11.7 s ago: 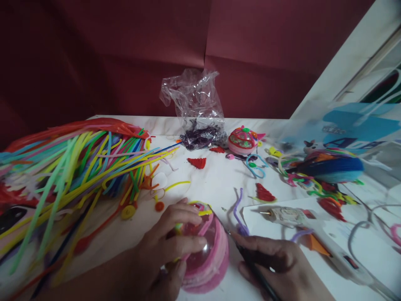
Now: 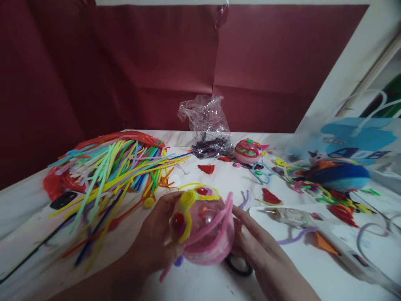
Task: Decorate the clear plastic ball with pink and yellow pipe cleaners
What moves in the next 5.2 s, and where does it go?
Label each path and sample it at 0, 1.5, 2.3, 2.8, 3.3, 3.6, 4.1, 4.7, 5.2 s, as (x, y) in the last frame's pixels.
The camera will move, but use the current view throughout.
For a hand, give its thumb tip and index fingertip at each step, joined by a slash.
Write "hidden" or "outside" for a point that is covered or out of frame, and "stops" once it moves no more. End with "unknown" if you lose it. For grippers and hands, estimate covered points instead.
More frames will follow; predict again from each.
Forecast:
clear ball decorated with pink and yellow pipe cleaners: (204, 227) (216, 246) (219, 248) (219, 246) (217, 246) (216, 248) (216, 245) (216, 240) (225, 233)
right hand: (236, 220)/(218, 204) (215, 245)/(215, 210) (220, 238)/(216, 214) (218, 238)/(218, 213) (219, 240)/(215, 215) (218, 246)/(216, 213) (223, 259)/(213, 237) (220, 260)/(213, 239) (239, 245)/(229, 227)

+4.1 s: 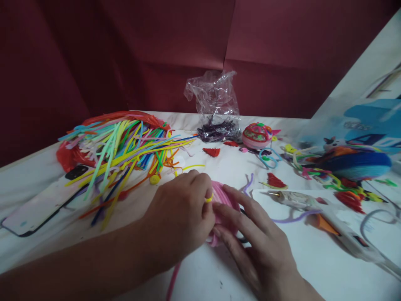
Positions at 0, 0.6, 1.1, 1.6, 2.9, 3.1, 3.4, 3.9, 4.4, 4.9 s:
clear ball decorated with pink and yellow pipe cleaners: (217, 213) (217, 209) (226, 204) (234, 196) (239, 194) (240, 194) (239, 194) (241, 193) stops
left hand: (201, 201)/(207, 203) (206, 201)/(213, 201) (223, 190)/(232, 189) (230, 179)/(237, 179) (232, 183)/(231, 185) (237, 180)/(238, 189) (242, 177)/(243, 184) (237, 184)/(238, 187) (237, 176)/(240, 182) (236, 179)/(241, 182)
right hand: (223, 225)/(214, 206) (220, 226)/(214, 208) (239, 216)/(230, 200) (245, 206)/(241, 185) (254, 205)/(250, 180) (254, 205)/(253, 175) (253, 205)/(247, 180) (253, 203)/(248, 180) (251, 201)/(244, 180) (256, 201)/(253, 180)

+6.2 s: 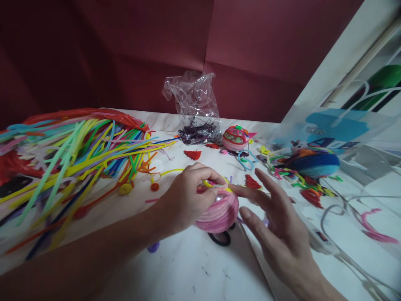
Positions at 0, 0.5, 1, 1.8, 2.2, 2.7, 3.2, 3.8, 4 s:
left hand: (217, 188)/(225, 186) (219, 191)/(225, 189) (218, 192)/(226, 189) (218, 192)/(228, 191) (213, 193)/(223, 183) (215, 187)/(215, 170) (203, 184)/(202, 170) (204, 184)/(200, 173) (207, 185)/(202, 172)
right hand: (243, 208)/(258, 170) (227, 193)/(226, 169) (224, 195)/(221, 179) (234, 183)/(227, 174) (220, 193)/(216, 175) (222, 189)/(215, 174) (222, 187)/(218, 173) (226, 186)/(220, 173) (231, 187)/(222, 173)

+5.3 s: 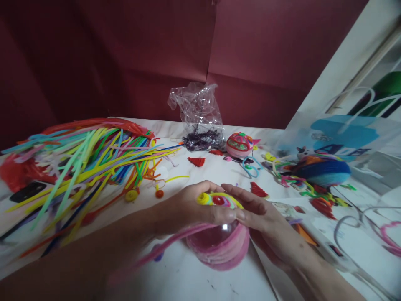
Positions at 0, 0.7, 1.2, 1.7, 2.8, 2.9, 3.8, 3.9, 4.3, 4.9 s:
clear ball decorated with pink and yellow pipe cleaners: (218, 232) (216, 233) (217, 238) (218, 238) (217, 238) (216, 238) (213, 239) (214, 239) (216, 236) (220, 234)
left hand: (239, 213)/(231, 197) (230, 225)/(229, 200) (224, 220)/(235, 217) (221, 215)/(220, 230) (217, 222)/(221, 231) (216, 226)/(221, 232) (218, 248)/(225, 228) (217, 244)/(225, 227) (207, 237)/(228, 228) (217, 247)/(233, 227)
right hand: (233, 209)/(224, 188) (229, 211)/(221, 188) (232, 216)/(219, 189) (232, 217)/(220, 190) (224, 215)/(216, 193) (224, 215)/(216, 192) (223, 202)/(210, 193) (220, 205)/(210, 194) (225, 204)/(215, 192) (241, 186)/(220, 186)

